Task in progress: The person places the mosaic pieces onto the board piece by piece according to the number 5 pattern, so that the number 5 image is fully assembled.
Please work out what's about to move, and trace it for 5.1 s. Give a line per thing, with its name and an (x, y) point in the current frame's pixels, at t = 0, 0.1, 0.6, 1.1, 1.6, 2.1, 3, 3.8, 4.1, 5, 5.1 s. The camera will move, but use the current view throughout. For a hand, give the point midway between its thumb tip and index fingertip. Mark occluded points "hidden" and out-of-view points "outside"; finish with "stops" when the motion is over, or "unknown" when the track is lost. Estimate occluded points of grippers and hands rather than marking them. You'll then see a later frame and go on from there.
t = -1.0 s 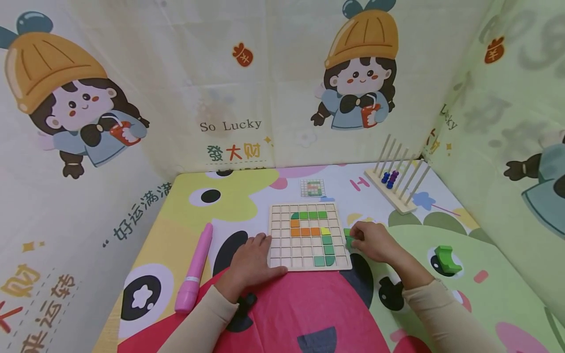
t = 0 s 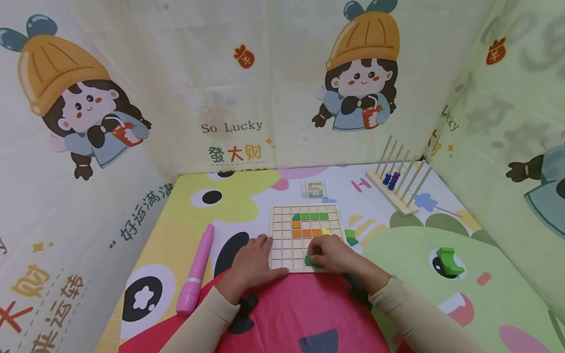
dark green quarter-circle tile: (352, 241) (352, 241) (352, 241) (352, 241) (352, 241) (351, 241) (353, 241) (314, 249) (301, 257) (299, 263) (299, 263)
right hand: (312, 261) (312, 261) (311, 264) (309, 265) (332, 242) (355, 247) (355, 247) (313, 251) (301, 258) (299, 264) (300, 264)

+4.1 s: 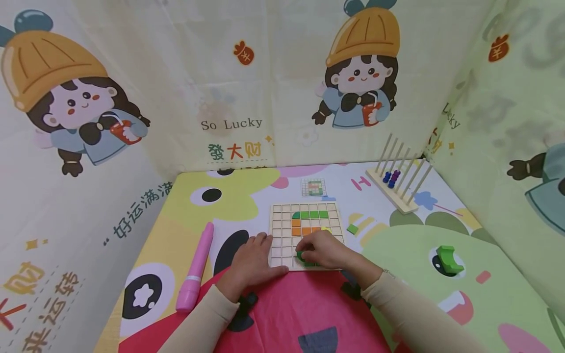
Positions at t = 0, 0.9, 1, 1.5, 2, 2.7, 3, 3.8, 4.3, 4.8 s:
light green square tile: (353, 228) (353, 228) (353, 228) (353, 228) (353, 228) (354, 228) (352, 228) (339, 229) (315, 240) (299, 248)
right hand: (300, 256) (298, 262) (299, 262) (301, 257) (327, 233) (357, 232) (355, 232) (342, 230) (316, 240) (300, 249)

